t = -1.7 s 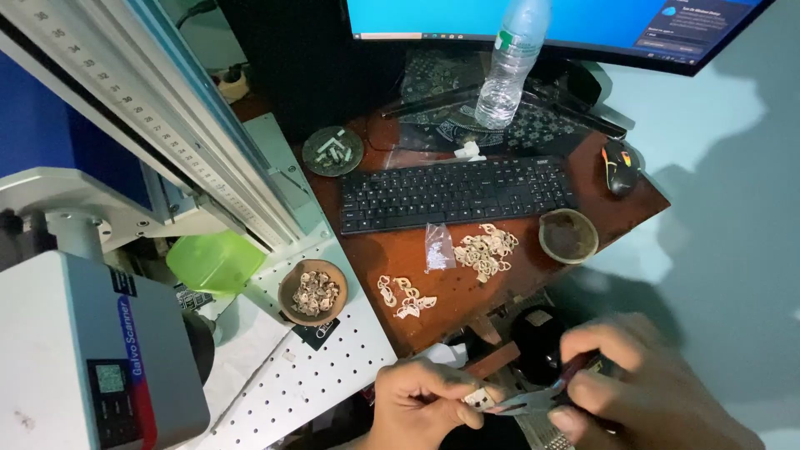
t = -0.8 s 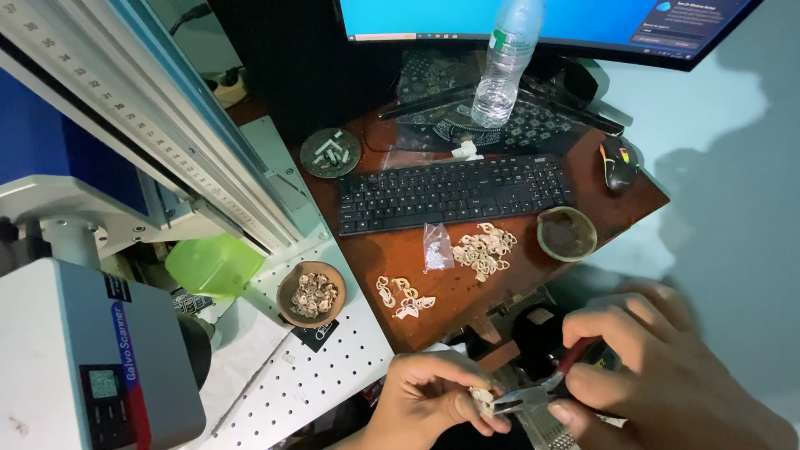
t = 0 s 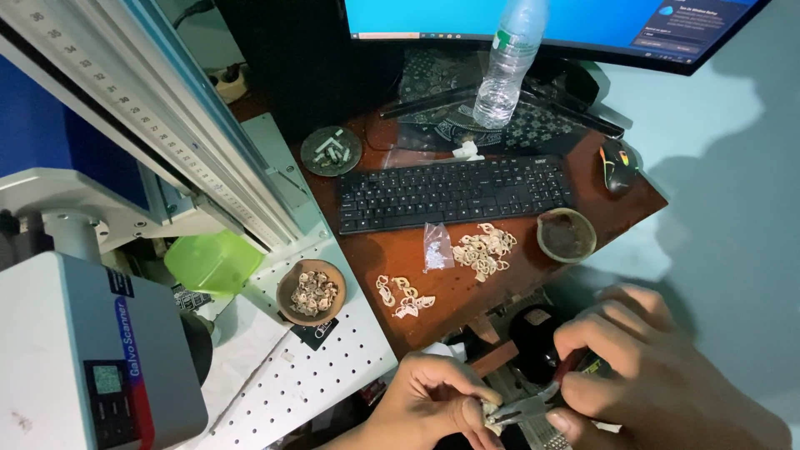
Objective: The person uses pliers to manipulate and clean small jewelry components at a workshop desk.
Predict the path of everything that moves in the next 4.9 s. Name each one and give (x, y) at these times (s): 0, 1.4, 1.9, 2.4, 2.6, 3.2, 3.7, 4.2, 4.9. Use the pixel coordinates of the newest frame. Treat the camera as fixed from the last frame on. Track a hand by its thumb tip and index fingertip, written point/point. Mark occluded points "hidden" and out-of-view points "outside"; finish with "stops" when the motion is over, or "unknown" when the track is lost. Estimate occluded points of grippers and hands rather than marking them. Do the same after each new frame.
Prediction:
red-handled needle-nose pliers: (545, 397) (546, 402) (544, 405) (539, 401) (542, 376) (535, 416) (501, 355) (507, 346) (484, 348)
small gold jewelry link piece: (490, 415) (490, 421) (488, 421) (487, 423) (482, 404) (489, 431) (474, 364) (465, 326) (460, 317)
left hand: (475, 411)/(493, 396) (482, 413)/(492, 404) (481, 413)/(493, 402) (477, 415)/(490, 402) (468, 416)/(471, 382) (474, 423)/(485, 402) (463, 370)/(470, 355) (452, 326)/(462, 316) (447, 320)/(450, 307)
right hand: (552, 402)/(596, 403) (557, 410)/(587, 401) (552, 411)/(584, 409) (546, 405)/(591, 404) (549, 376)/(576, 411) (503, 417)/(542, 435) (508, 379)/(509, 389) (532, 365)/(507, 370) (508, 376)/(492, 366)

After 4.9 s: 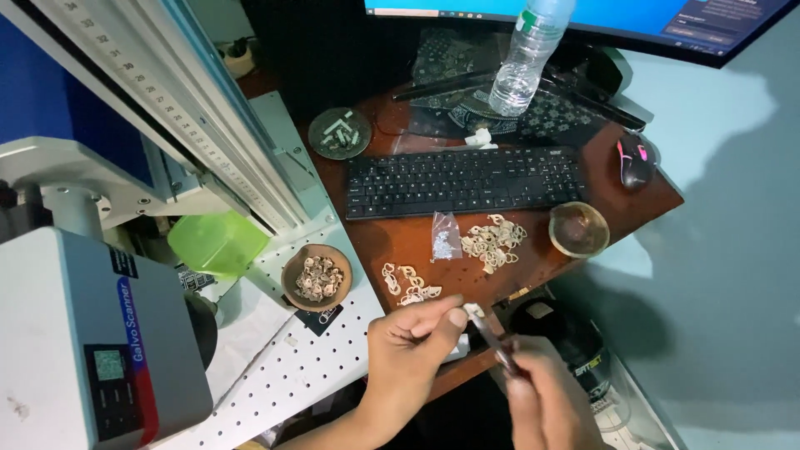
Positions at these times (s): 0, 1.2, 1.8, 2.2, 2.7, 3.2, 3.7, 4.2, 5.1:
red-handled needle-nose pliers: (495, 344) (502, 355) (568, 351) (579, 418) (551, 371) (511, 299) (512, 257) (507, 284) (475, 281)
small gold jewelry link piece: (472, 311) (466, 304) (491, 362) (500, 411) (509, 402) (462, 332) (434, 291) hidden hidden
left hand: (459, 315)/(462, 301) (451, 310)/(453, 294) (479, 360)/(482, 344) (487, 399)/(493, 383) (504, 413)/(512, 406) (454, 319)/(458, 301) (426, 301)/(438, 284) (430, 292)/(439, 285) (427, 260)/(428, 251)
right hand: (519, 374)/(502, 362) (526, 385)/(513, 376) (510, 391)/(543, 363) (519, 426)/(567, 436) (500, 405)/(531, 392) (485, 316)/(510, 327) (496, 268)/(511, 268) (482, 279)/(490, 281) (473, 274)/(475, 278)

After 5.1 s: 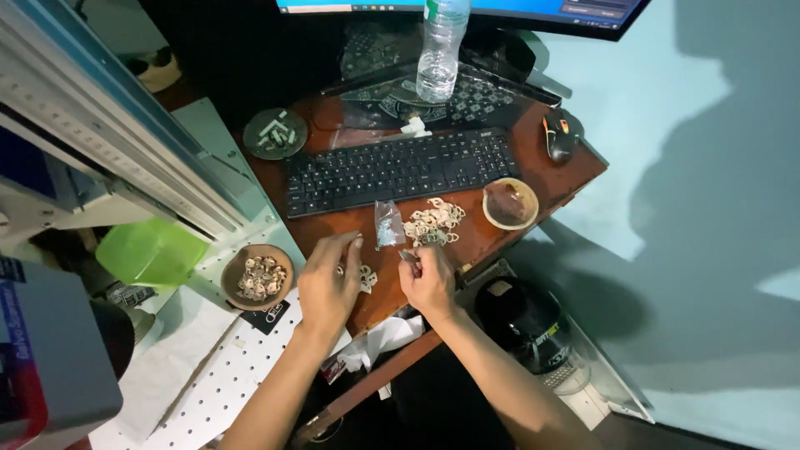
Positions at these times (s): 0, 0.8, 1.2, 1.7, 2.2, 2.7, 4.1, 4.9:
red-handled needle-nose pliers: (414, 262) (409, 259) (408, 257) (419, 265) (409, 280) (411, 263) (412, 250) (490, 321)
small gold jewelry link piece: hidden (367, 243) (368, 246) (384, 277) (379, 287) (361, 276) (348, 256) (397, 289)
left hand: (356, 245)/(358, 236) (365, 252)/(366, 235) (363, 255)/(363, 236) (379, 287)/(383, 267) (378, 298)/(381, 278) (356, 283)/(364, 278) (344, 264)/(355, 262) (389, 300)/(397, 285)
right hand: (411, 256)/(413, 259) (410, 256)/(414, 263) (411, 257)/(415, 262) (400, 268)/(398, 276) (387, 287)/(388, 297) (408, 271)/(397, 256) (395, 262)/(394, 262) (417, 303)/(444, 261)

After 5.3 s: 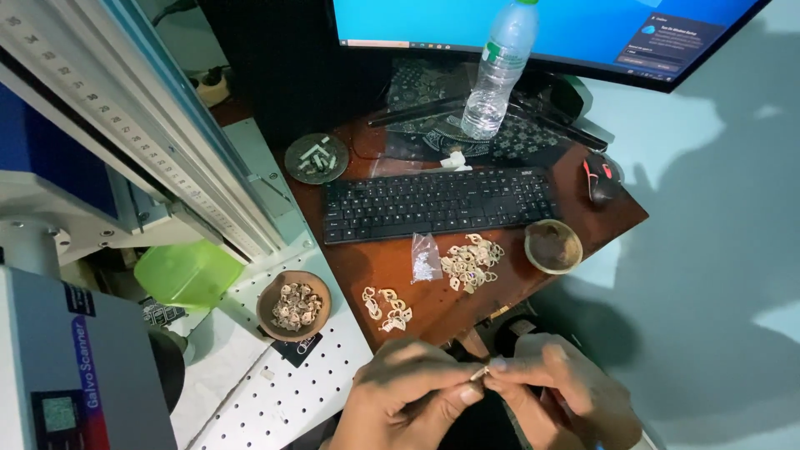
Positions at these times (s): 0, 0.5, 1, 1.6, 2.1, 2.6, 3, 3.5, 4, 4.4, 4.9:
red-handled needle-nose pliers: (556, 400) hidden hidden hidden hidden hidden hidden hidden (570, 383) (551, 369) (546, 363)
small gold jewelry link piece: (480, 373) (493, 399) (494, 410) (495, 417) (498, 420) (498, 413) (500, 413) (503, 419) (496, 426) (480, 410) (481, 395)
left hand: (473, 382)/(483, 364) (481, 403)/(496, 392) (483, 413)/(493, 411) (485, 419)/(501, 409) (483, 420)/(502, 412) (492, 417)/(505, 407) (486, 414)/(500, 409) (495, 427)/(507, 416) outside/(514, 413) (481, 425)/(493, 401) (474, 409)/(484, 384)
right hand: (496, 367)/(553, 330) (505, 396)/(559, 339) (521, 410)/(550, 366) (527, 427)/(539, 391) (525, 425)/(541, 378) outside/(544, 425) (528, 417)/(540, 408) (531, 420)/(556, 397) (510, 425)/(502, 351) (494, 408)/(485, 350) (501, 397)/(487, 342)

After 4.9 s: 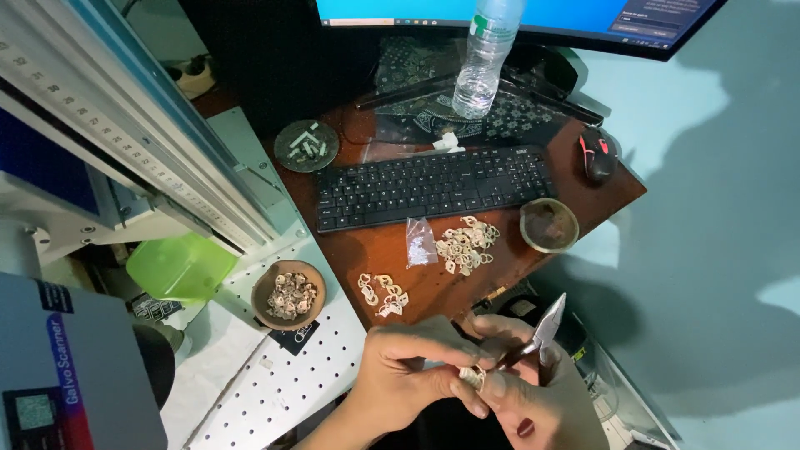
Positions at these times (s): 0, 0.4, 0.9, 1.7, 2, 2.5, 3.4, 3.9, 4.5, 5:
red-handled needle-nose pliers: (538, 341) (535, 340) (534, 340) (515, 324) (554, 363) (545, 378) (549, 383) (550, 394) (553, 405) (558, 412)
small gold jewelry link piece: (472, 375) (470, 369) (480, 378) (446, 363) (453, 374) (469, 391) (471, 399) (471, 408) (474, 423) (473, 432)
left hand: (464, 388)/(473, 364) (472, 379)/(475, 355) (472, 393)/(484, 366) (441, 379)/(446, 332) (443, 383)/(442, 349) (462, 400)/(462, 367) (463, 407)/(463, 377) (457, 413)/(463, 378) (459, 426)/(466, 389) (470, 445)/(470, 402)
right hand: (493, 376)/(479, 323) (493, 374)/(477, 322) (498, 371)/(483, 336) (520, 333)/(483, 350) (553, 371)/(568, 383) (546, 389)/(572, 398) (553, 403)/(586, 399) (545, 411)/(587, 400) (544, 423)/(589, 414) (542, 449)/(584, 423)

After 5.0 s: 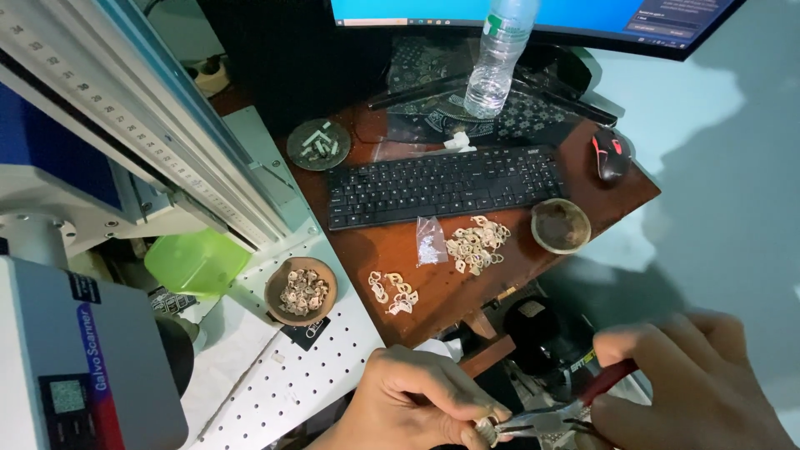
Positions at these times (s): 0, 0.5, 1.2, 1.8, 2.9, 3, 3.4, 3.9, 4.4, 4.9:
red-handled needle-nose pliers: (569, 414) (562, 414) (553, 395) (551, 396) (559, 391) (558, 384) (547, 377) (536, 388) (534, 389) (534, 399)
small gold jewelry link piece: (486, 430) (482, 431) (476, 400) (480, 406) (484, 391) (480, 382) (477, 379) (469, 390) (470, 394) (465, 408)
left hand: (483, 443)/(483, 401) (474, 435)/(483, 404) (492, 414)/(457, 395) (449, 416)/(468, 378) (494, 409)/(469, 392) (489, 388)/(464, 380) (487, 381)/(462, 375) (483, 394)/(452, 387) (480, 396)/(448, 397) (468, 416)/(444, 406)
right hand: (553, 449)/(595, 425) (564, 430)/(578, 409) (549, 404)/(575, 415) (554, 395)/(578, 415) (560, 389)/(593, 419) (558, 387)/(582, 413) (548, 384)/(571, 408) (531, 393)/(556, 409) (540, 390)/(551, 418) (513, 402)/(550, 409)

